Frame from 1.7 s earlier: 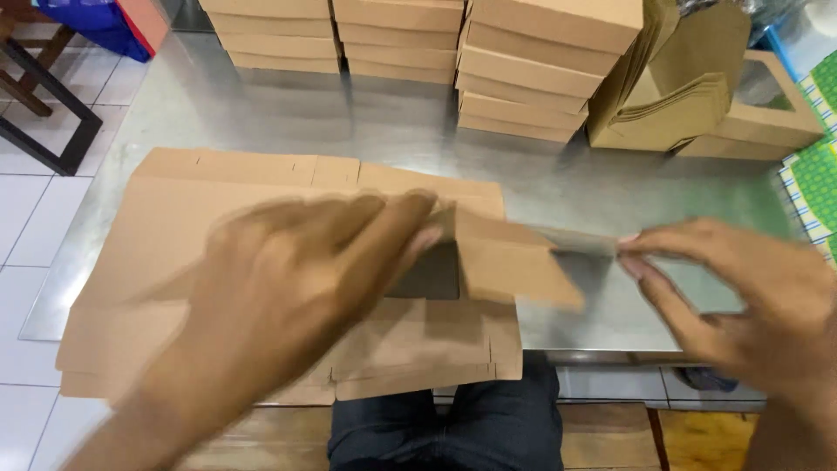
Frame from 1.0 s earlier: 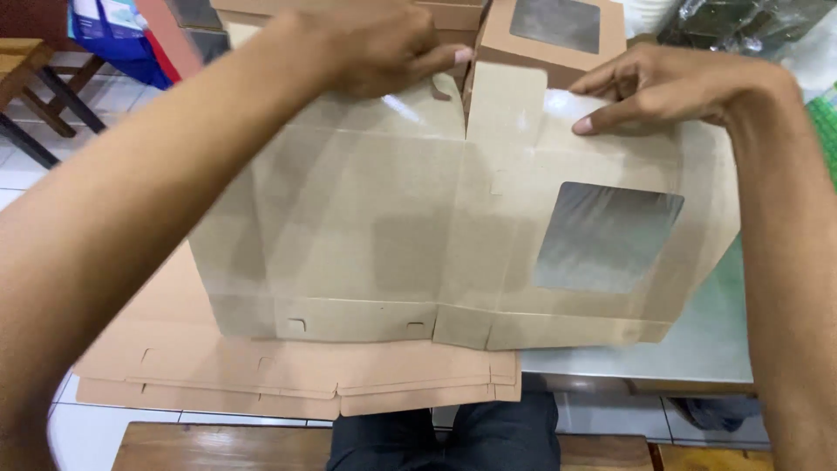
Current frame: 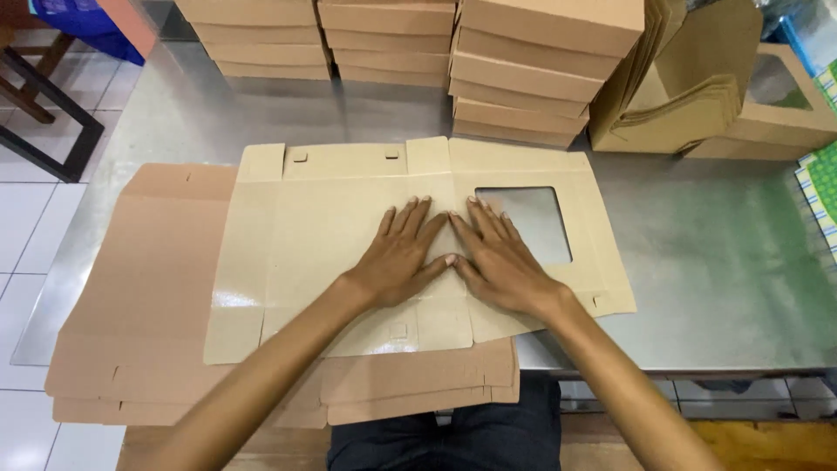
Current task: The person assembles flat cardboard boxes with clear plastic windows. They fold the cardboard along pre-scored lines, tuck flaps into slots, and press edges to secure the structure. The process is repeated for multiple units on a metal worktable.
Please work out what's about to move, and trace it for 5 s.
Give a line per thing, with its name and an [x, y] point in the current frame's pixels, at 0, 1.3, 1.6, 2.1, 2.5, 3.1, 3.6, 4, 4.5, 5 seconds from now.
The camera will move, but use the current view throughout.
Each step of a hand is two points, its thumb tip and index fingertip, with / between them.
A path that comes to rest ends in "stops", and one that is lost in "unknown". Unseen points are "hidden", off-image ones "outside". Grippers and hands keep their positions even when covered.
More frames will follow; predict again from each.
flat cardboard box blank with clear window: [416, 245] [402, 244] [373, 242] [369, 240] [372, 241] [374, 238] [373, 238] [371, 238] [371, 241] [406, 244]
left hand: [451, 257]/[443, 215] [432, 361]/[424, 284] [411, 339]/[394, 263] [526, 362]/[529, 288] [529, 350]/[541, 301] [538, 293]/[536, 252] [535, 292]/[533, 251] [530, 295]/[530, 250] [508, 322]/[519, 279] [390, 291]/[386, 246]
right hand: [452, 262]/[450, 217] [569, 303]/[608, 281] [559, 297]/[586, 278] [557, 282]/[573, 265] [569, 246]/[571, 236] [556, 244]/[570, 245] [552, 258]/[539, 248] [542, 277]/[532, 256] [572, 292]/[548, 271] [616, 295]/[599, 276]

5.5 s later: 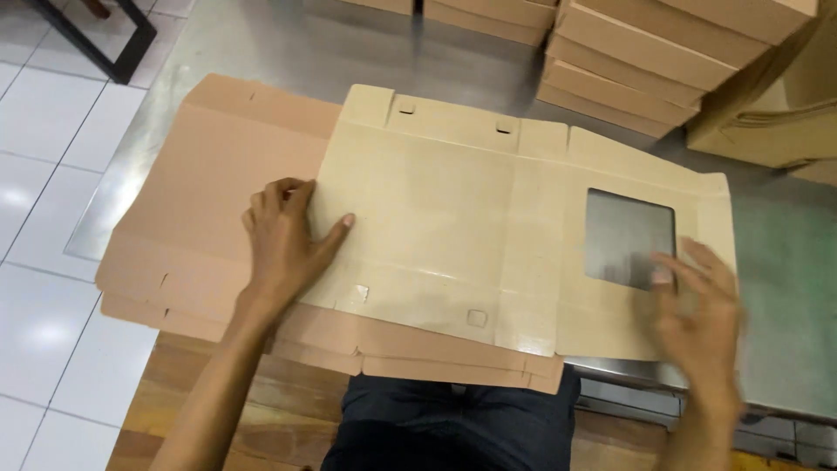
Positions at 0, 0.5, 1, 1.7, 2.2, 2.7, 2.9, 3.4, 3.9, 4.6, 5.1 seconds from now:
flat cardboard box blank with clear window: [510, 225] [527, 233] [539, 228] [562, 229] [560, 232] stops
left hand: [350, 220]/[314, 184] [339, 237]/[362, 180] [398, 250]/[388, 242] [411, 270]/[422, 265] [419, 269]/[429, 268] [420, 276]/[431, 275] [421, 278]/[432, 276] [424, 284]/[431, 281] [422, 285]/[431, 282] [422, 291]/[430, 288] [422, 301]/[433, 290]
right hand: [657, 278]/[652, 257] [405, 307]/[402, 259] [443, 294]/[451, 290] [444, 298]/[426, 293] [438, 292]/[428, 304] [447, 293]/[426, 302] [445, 292]/[427, 303] [433, 291]/[434, 298] [436, 295]/[428, 314] [439, 305]/[426, 311] [444, 302]/[431, 307]

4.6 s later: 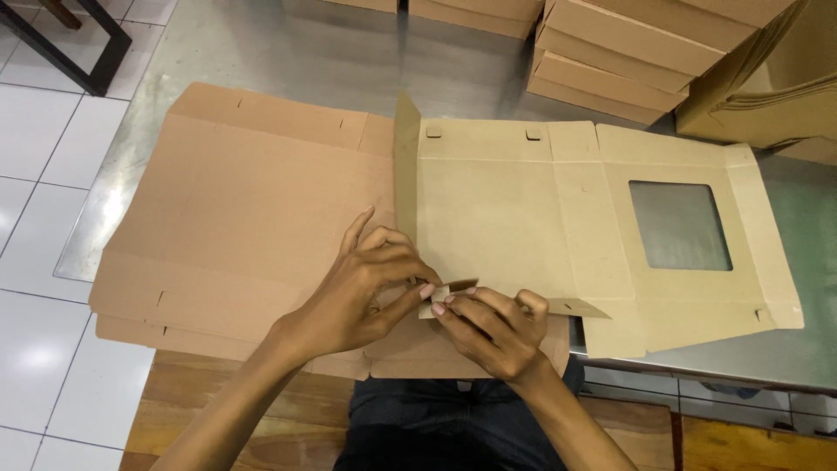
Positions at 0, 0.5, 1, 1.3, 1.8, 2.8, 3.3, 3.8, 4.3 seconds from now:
flat cardboard box blank with clear window: [566, 229] [564, 230] [564, 229] [562, 229] [562, 226] [564, 227] [560, 237] [561, 234] [525, 241]
left hand: [427, 293]/[436, 290] [428, 304]/[438, 291] [417, 307]/[436, 286] [418, 305]/[436, 289] [429, 311]/[436, 293] [440, 305]/[440, 289] [442, 312]/[442, 305] [439, 312]/[447, 309] [368, 281]/[367, 270]
right hand: [446, 306]/[433, 313] [450, 303]/[438, 309] [447, 291]/[445, 310] [465, 277]/[448, 271] [436, 278]/[444, 291] [440, 274]/[442, 290] [437, 290]/[440, 306] [442, 293]/[438, 305] [499, 310]/[484, 299]

